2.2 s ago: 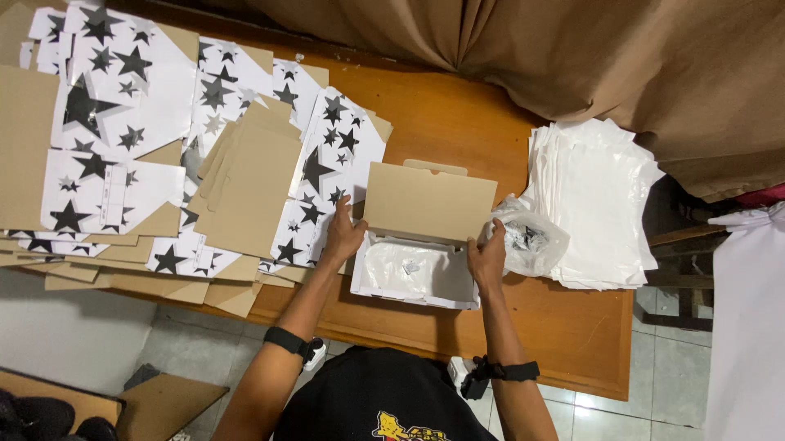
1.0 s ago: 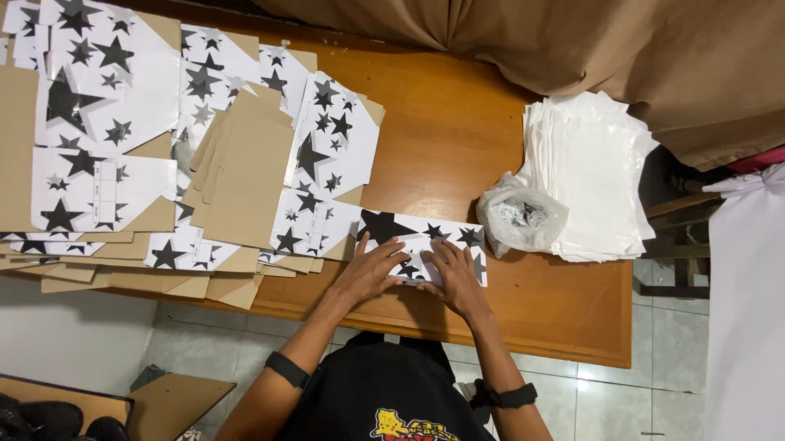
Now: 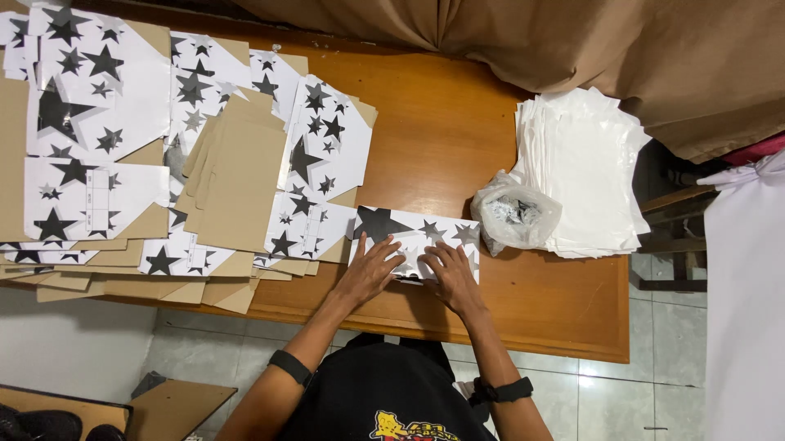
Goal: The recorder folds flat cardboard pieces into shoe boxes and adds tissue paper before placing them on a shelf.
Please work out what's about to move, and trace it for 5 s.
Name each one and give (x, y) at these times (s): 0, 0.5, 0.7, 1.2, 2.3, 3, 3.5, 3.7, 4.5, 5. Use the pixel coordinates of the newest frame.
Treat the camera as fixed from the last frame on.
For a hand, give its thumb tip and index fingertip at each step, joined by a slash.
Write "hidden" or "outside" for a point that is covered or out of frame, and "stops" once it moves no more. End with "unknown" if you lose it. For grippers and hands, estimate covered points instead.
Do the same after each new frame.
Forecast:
star-patterned shoe box: (416, 245) (415, 246) (416, 246) (415, 247) (425, 247) (411, 235) (328, 310) (246, 411) hidden hidden
left hand: (393, 277)/(402, 260) (395, 282)/(401, 264) (394, 284)/(401, 268) (393, 284)/(401, 266) (385, 272)/(402, 271) (408, 310)/(379, 265) (360, 400)/(300, 380) outside unknown
right hand: (427, 282)/(421, 257) (425, 285)/(423, 264) (422, 290)/(422, 265) (414, 286)/(408, 279) (416, 290)/(414, 278) (435, 294)/(461, 248) (393, 359)/(395, 309) (346, 426)/(329, 378) outside unknown

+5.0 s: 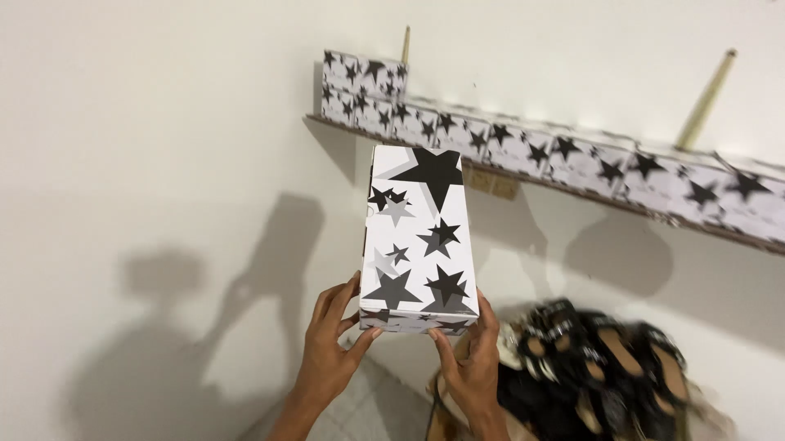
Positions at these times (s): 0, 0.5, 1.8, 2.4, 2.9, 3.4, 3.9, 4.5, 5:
star-patterned shoe box: (418, 236) (373, 134) (342, 90) (350, 125) hidden hidden hidden hidden hidden
left hand: (381, 329)/(357, 273) (343, 198)/(326, 157) (315, 102)/(312, 86) (288, 245)/(295, 239) outside outside outside unknown
right hand: (434, 333)/(475, 292) (385, 203)/(418, 173) (334, 105)/(354, 93) (316, 236)/(340, 221) outside outside unknown

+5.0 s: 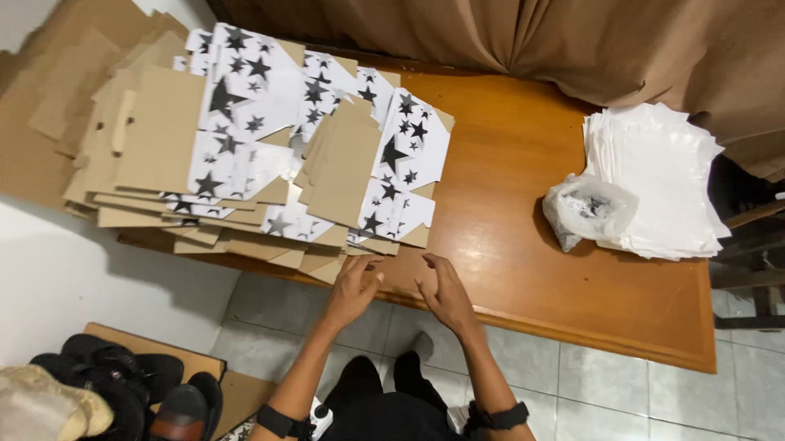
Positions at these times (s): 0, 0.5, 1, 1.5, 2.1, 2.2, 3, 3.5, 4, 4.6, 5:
star-patterned cardboard shoe box blank: (374, 163) (374, 163) (389, 162) (480, 137) (518, 137) (513, 144) (530, 222) (502, 231) (490, 238) (492, 240) (487, 237)
left hand: (380, 275)/(380, 257) (384, 248)/(399, 228) (395, 221)/(408, 210) (465, 191)/(456, 150) (503, 195)/(501, 184) (504, 190)/(496, 191) (487, 202)/(481, 192) (481, 212)/(477, 188) (487, 257)/(475, 207) (501, 283)/(481, 212) (499, 277)/(477, 212)
right hand: (418, 280)/(426, 254) (422, 234)/(425, 216) (419, 237)/(425, 195) (511, 160)/(515, 148) (509, 232)/(555, 155) (504, 242)/(550, 171) (637, 211)/(639, 202) (567, 204)/(568, 203) (521, 226)/(536, 190) (507, 207)/(518, 186) (499, 241)/(521, 206)

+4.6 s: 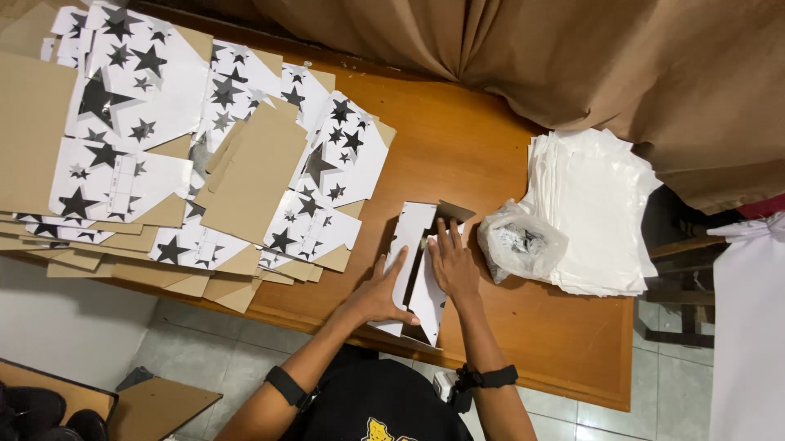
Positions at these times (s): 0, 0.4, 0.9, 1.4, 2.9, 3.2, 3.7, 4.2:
star-patterned cardboard shoe box blank: (420, 272) (414, 268) (418, 267) (418, 269) (413, 277) (409, 275) (403, 291) (406, 288)
left hand: (415, 329)/(403, 246) (415, 321)/(399, 245) (419, 316)/(406, 246) (411, 302)/(407, 253) (409, 296)/(400, 259) (400, 294)/(391, 257) (388, 304)/(405, 268) (412, 294)/(417, 264)
right hand: (430, 243)/(445, 218) (418, 281)/(445, 241) (407, 352)/(423, 278) (406, 349)/(421, 281) (414, 310)/(418, 300) (419, 315)/(431, 292) (474, 277)/(500, 252) (450, 301)/(455, 276)

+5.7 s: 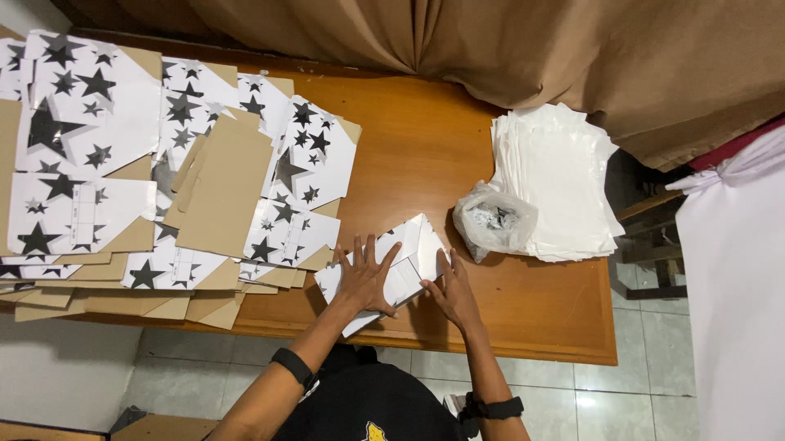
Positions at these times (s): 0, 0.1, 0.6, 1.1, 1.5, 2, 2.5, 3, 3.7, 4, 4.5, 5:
star-patterned cardboard shoe box blank: (384, 269) (384, 270) (393, 220) (393, 217) (392, 232) (392, 234) (395, 237) (401, 238) (402, 222) stops
left hand: (394, 321)/(397, 244) (396, 313)/(396, 243) (406, 241)/(335, 207) (396, 246)/(341, 227) (340, 230)/(301, 209) (346, 275)/(323, 238) (346, 282)/(335, 259) (353, 284)/(349, 265) (441, 278)/(442, 257) (503, 276)/(504, 258) (547, 272)/(543, 257) (532, 265)/(536, 255)
right hand: (422, 281)/(443, 250) (422, 279)/(450, 246) (430, 268)/(448, 255) (412, 277)/(455, 240) (415, 298)/(449, 247) (423, 292)/(462, 244) (423, 289)/(453, 253) (435, 289)/(465, 257) (479, 303)/(506, 282) (516, 291)/(537, 273) (556, 267)/(562, 253) (555, 268)/(553, 257)

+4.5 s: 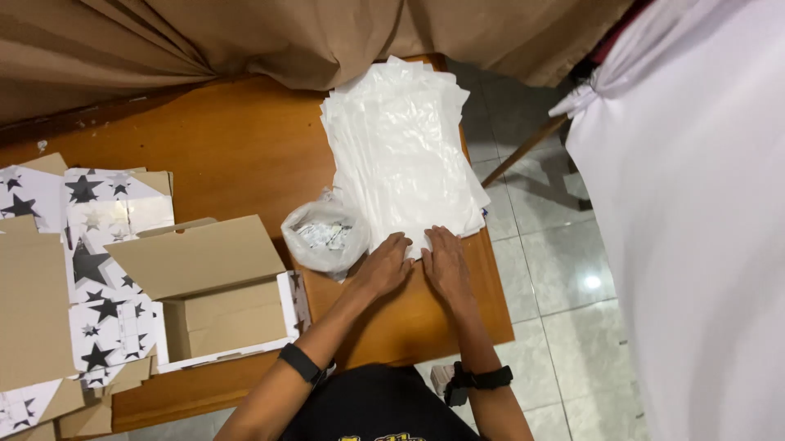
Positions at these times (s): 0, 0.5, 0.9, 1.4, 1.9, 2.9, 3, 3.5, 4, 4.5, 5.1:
white tissue paper sheet: (415, 165) (415, 161) (424, 177) (328, 281) (215, 305) (241, 296) (240, 296) (213, 306) (235, 300) (257, 300) (261, 302)
left hand: (411, 260)/(408, 243) (407, 250)/(411, 236) (405, 243)/(409, 219) (288, 315)/(289, 274) (174, 328)/(181, 302) (175, 325)/(156, 307) (175, 328)/(153, 306) (151, 325)/(118, 302) (218, 329)/(218, 289) (230, 316)/(242, 280) (236, 309)/(247, 285)
right hand: (424, 249)/(429, 230) (429, 247)/(425, 234) (431, 245)/(429, 237) (294, 312)/(293, 294) (187, 351)/(187, 324) (321, 279)/(334, 257) (320, 279)/(332, 259) (299, 281)/(305, 251) (283, 299)/(257, 276) (300, 306)/(277, 270) (300, 298)/(283, 280)

